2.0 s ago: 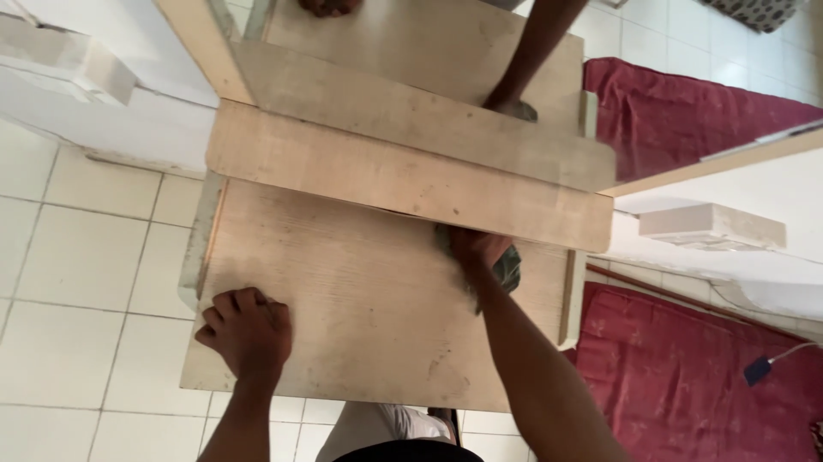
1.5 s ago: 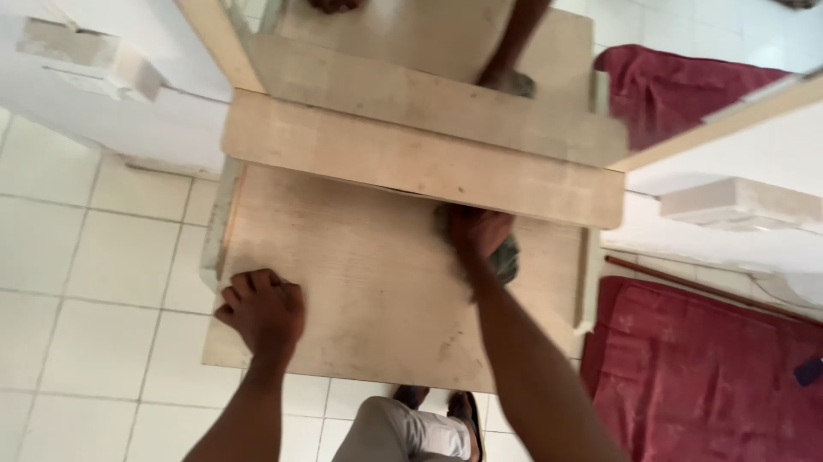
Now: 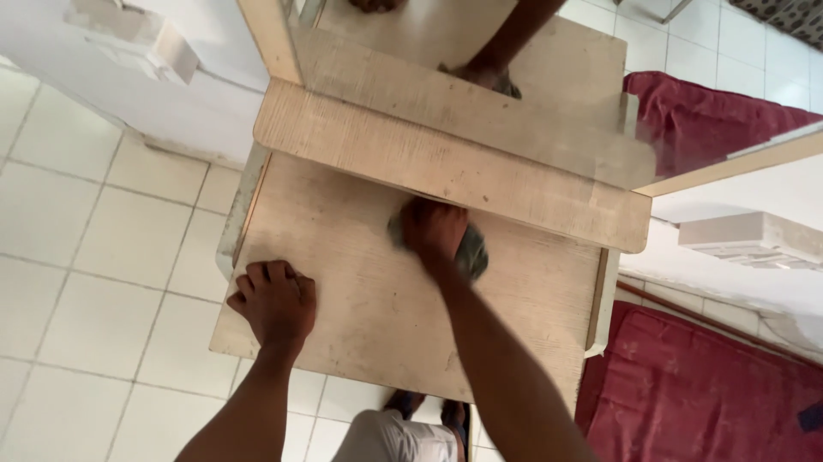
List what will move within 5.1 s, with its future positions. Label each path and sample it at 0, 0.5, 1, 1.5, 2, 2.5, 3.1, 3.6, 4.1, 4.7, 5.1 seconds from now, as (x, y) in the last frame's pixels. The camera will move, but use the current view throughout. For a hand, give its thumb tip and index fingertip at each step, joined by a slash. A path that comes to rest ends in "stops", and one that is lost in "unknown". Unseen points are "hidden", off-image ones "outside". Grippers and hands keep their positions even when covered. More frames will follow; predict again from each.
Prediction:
dark green cleaning cloth: (447, 241) (444, 398) (436, 316) (387, 216) (417, 324) (496, 382) (456, 275) (483, 385) (547, 385) (574, 304) (529, 347)
left hand: (301, 282)/(288, 277) (299, 285)/(286, 280) (304, 285)/(289, 280) (305, 286)/(293, 281) (301, 287)/(288, 281) (298, 290)/(291, 290) (295, 292)/(283, 285) (284, 285)/(279, 285) (291, 287)/(279, 287) (300, 294)/(288, 286) (298, 288)/(288, 284)
right hand: (380, 259)/(396, 246) (396, 385)/(401, 376) (399, 290)/(405, 285) (378, 198)/(388, 182) (382, 292)/(389, 287) (496, 337)/(499, 330) (438, 229)/(451, 218) (464, 349)/(468, 343) (547, 341)/(549, 338) (564, 249)/(584, 241) (520, 299)/(527, 296)

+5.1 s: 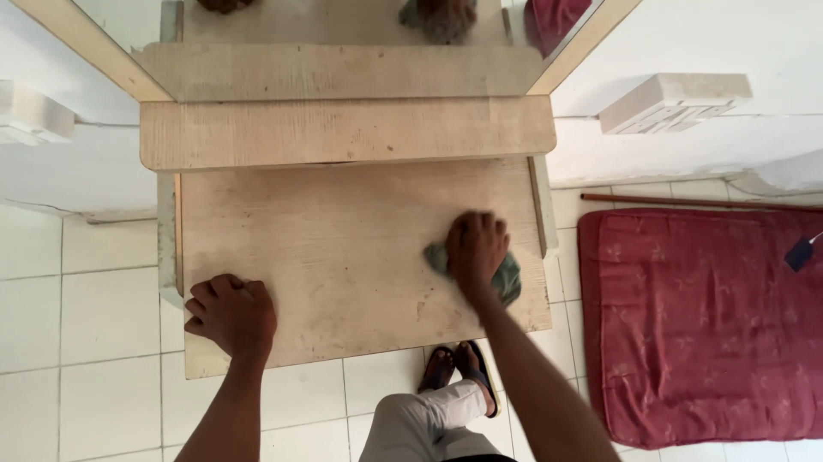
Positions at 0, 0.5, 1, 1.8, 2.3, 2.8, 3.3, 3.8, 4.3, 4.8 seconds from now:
dark green cleaning cloth: (481, 267) (434, 318) (415, 268) (427, 324) (420, 265) (404, 191) (420, 336) (453, 300) (430, 206) (424, 209)
right hand: (459, 226)/(465, 221) (408, 286)/(412, 280) (381, 242)/(383, 238) (400, 304)/(400, 296) (393, 229)/(396, 225) (355, 183)/(363, 171) (386, 326)/(384, 317) (433, 265)/(434, 255) (401, 181)/(408, 169) (387, 178)/(413, 156)

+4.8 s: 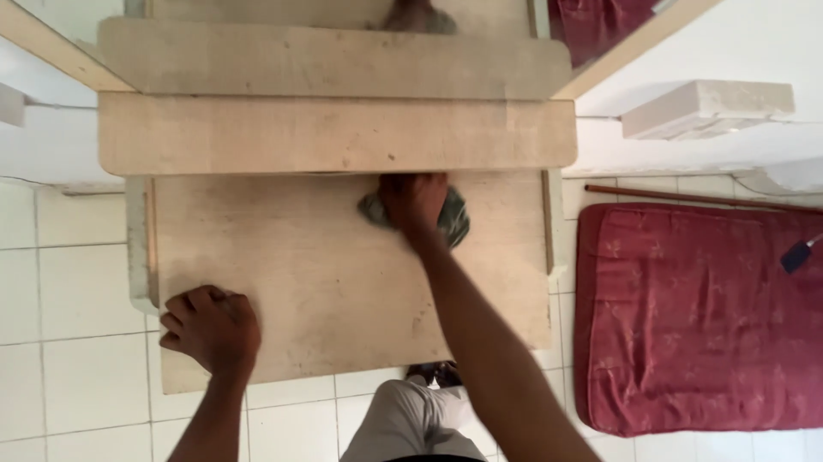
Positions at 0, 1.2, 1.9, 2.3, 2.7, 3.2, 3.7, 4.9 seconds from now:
dark green cleaning cloth: (420, 212) (405, 348) (356, 203) (368, 255) (461, 321) (499, 338) (517, 261) (439, 323)
right hand: (382, 176)/(411, 152) (371, 323)/(374, 316) (315, 176)/(336, 157) (328, 225)/(329, 214) (432, 292)/(444, 285) (467, 324)/(483, 308) (486, 243)/(492, 228) (408, 320)/(417, 297)

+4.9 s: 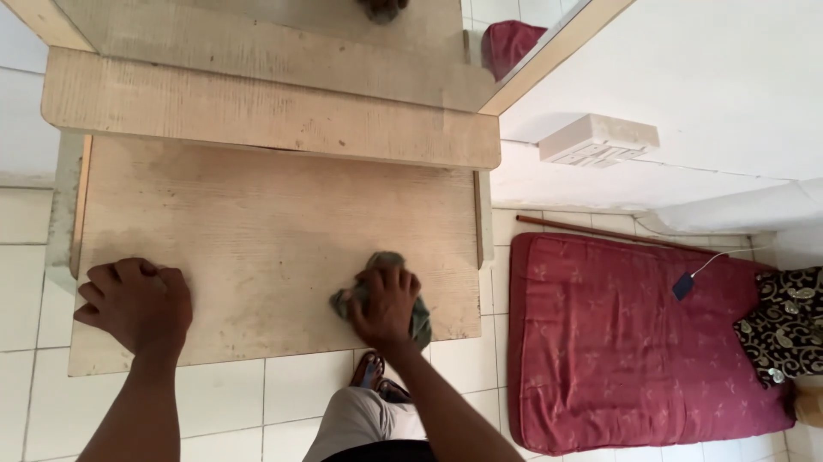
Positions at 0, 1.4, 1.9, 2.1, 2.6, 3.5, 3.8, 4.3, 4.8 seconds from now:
dark green cleaning cloth: (382, 300) (318, 276) (437, 310) (445, 300) (437, 265) (367, 293) (385, 312) (407, 273) (408, 268)
right hand: (352, 297)/(362, 275) (274, 278)/(289, 241) (406, 295)/(434, 266) (423, 273)/(441, 257) (413, 246)/(427, 228) (333, 278)/(365, 247) (346, 320)/(382, 274) (377, 268)/(396, 242) (373, 262)/(391, 236)

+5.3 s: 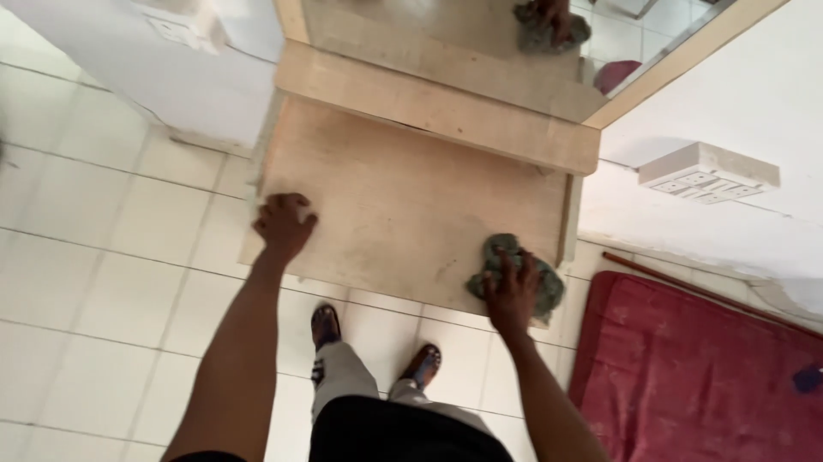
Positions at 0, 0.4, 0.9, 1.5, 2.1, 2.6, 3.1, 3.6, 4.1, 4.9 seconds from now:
dark green cleaning cloth: (516, 277) (429, 270) (359, 278) (384, 275) (492, 285) (373, 273) (465, 291) (350, 272) (484, 310) (528, 310)
left hand: (314, 221)/(303, 206) (307, 241)/(312, 222) (299, 244)/(309, 230) (305, 274)/(307, 239) (325, 297)/(327, 254) (325, 297)/(327, 250) (315, 297)/(329, 251) (313, 296)/(321, 254) (305, 305)/(318, 259) (307, 301)/(311, 256)
right hand: (487, 277)/(504, 252) (404, 272)/(422, 255) (325, 290)/(334, 255) (341, 285)/(372, 248) (455, 286)/(479, 257) (344, 292)/(352, 254) (430, 287)/(457, 263) (318, 295)/(325, 257) (452, 305)/(479, 280) (495, 313)/(521, 288)

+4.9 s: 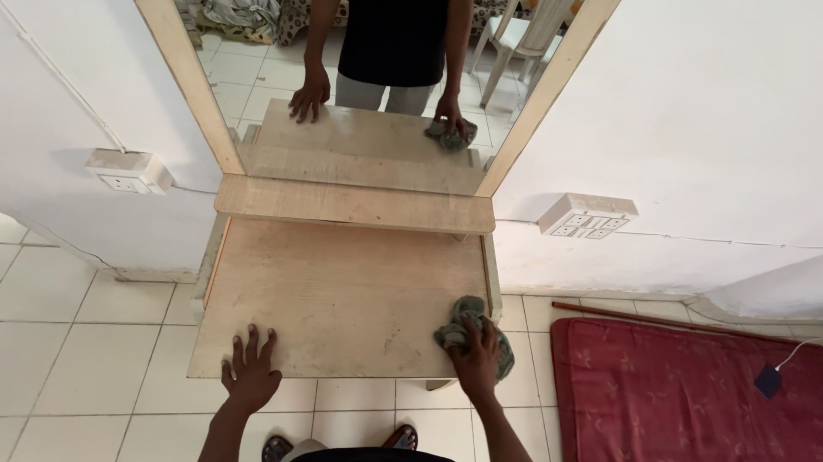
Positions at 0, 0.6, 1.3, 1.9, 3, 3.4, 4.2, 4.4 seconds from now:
dark green cleaning cloth: (475, 338) (413, 333) (379, 332) (330, 320) (449, 325) (397, 333) (331, 337) (404, 340)
left hand: (273, 376)/(273, 331) (251, 371)/(274, 334) (205, 349)/(218, 322) (214, 361)/(219, 326) (223, 359)/(207, 338) (234, 378)/(208, 332) (233, 379)/(210, 335) (239, 373)/(214, 334)
right hand: (448, 348)/(464, 319) (385, 330)/(410, 309) (354, 329)/(380, 308) (302, 341)/(310, 310) (424, 333)/(439, 305) (377, 361)/(378, 329) (307, 368)/(311, 332) (375, 346)/(397, 320)

